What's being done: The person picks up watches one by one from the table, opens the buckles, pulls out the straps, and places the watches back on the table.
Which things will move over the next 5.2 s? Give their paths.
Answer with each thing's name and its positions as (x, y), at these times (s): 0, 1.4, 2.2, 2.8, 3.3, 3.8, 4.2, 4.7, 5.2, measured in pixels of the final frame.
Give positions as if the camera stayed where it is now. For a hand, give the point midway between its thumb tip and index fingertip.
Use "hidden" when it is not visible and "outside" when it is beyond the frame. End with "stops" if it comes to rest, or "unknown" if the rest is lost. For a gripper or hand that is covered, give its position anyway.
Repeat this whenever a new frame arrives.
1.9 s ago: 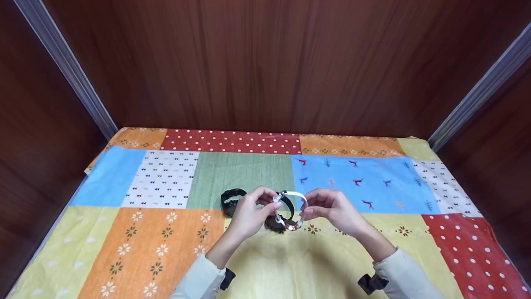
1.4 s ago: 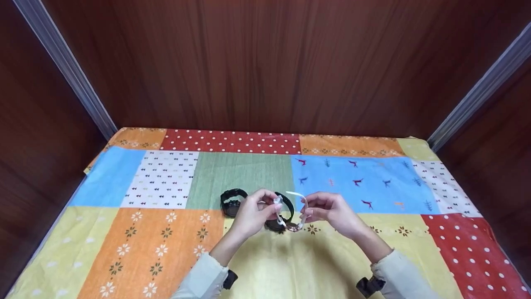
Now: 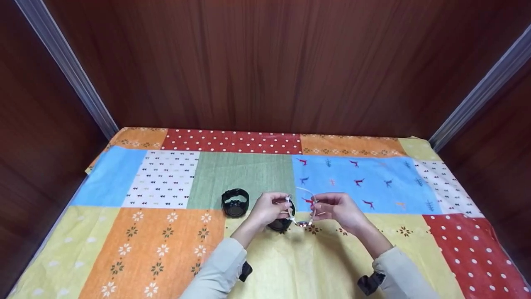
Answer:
white-strapped watch: (303, 223) (313, 227) (312, 227) (314, 225) stops
left hand: (294, 198) (309, 201) (307, 202) (304, 200) (298, 197) (289, 193) (275, 193) (264, 198) (256, 199)
right hand: (317, 201) (327, 205) (326, 208) (329, 208) (332, 205) (329, 201) (323, 200) (311, 202) (306, 201)

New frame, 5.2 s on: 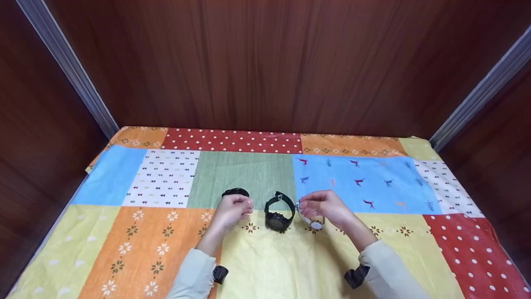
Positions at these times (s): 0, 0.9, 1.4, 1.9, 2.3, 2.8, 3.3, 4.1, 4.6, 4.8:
black digital watch: (235, 192) (235, 192) (235, 192) (235, 192) (235, 192) (235, 192) (235, 192) (237, 205) (242, 201) (247, 200)
left hand: (256, 199) (234, 196) (226, 198) (227, 200) (227, 200) (226, 198) (226, 196) (229, 198) (235, 195) (239, 194)
right hand: (306, 201) (292, 196) (280, 198) (268, 200) (261, 204) (255, 203) (254, 204) (259, 204) (263, 195) (267, 193)

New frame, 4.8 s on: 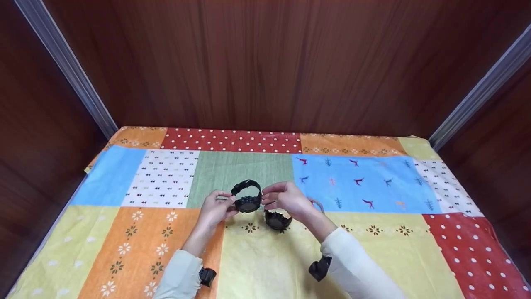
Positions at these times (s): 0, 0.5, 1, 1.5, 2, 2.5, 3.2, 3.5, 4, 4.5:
black digital watch: (247, 201) (259, 201) (272, 202) (283, 202) (287, 202) stops
left hand: (238, 194) (249, 194) (262, 194) (273, 194) (276, 191) (277, 190) (279, 191) (281, 195) stops
right hand: (266, 193) (279, 193) (292, 195) (304, 195) (307, 192) (307, 193) (306, 192) (307, 196) (305, 198) (303, 199)

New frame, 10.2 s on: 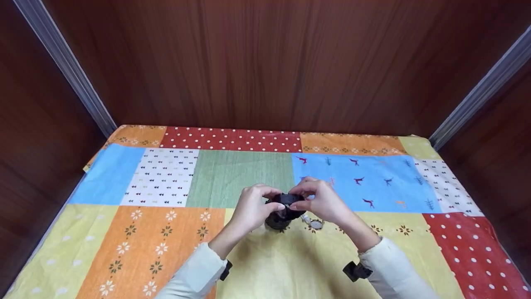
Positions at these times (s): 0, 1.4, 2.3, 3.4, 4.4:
right hand: (292, 199) (298, 194) (307, 193) stops

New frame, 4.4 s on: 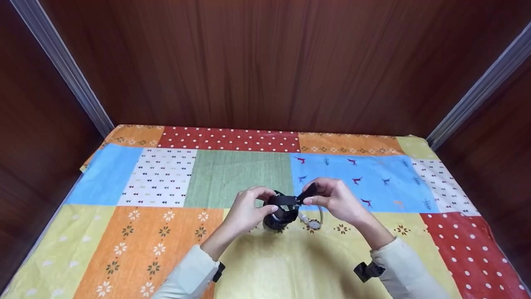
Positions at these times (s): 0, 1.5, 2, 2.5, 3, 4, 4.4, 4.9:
left hand: (281, 199) (282, 204) (282, 202) (282, 196) (292, 199) stops

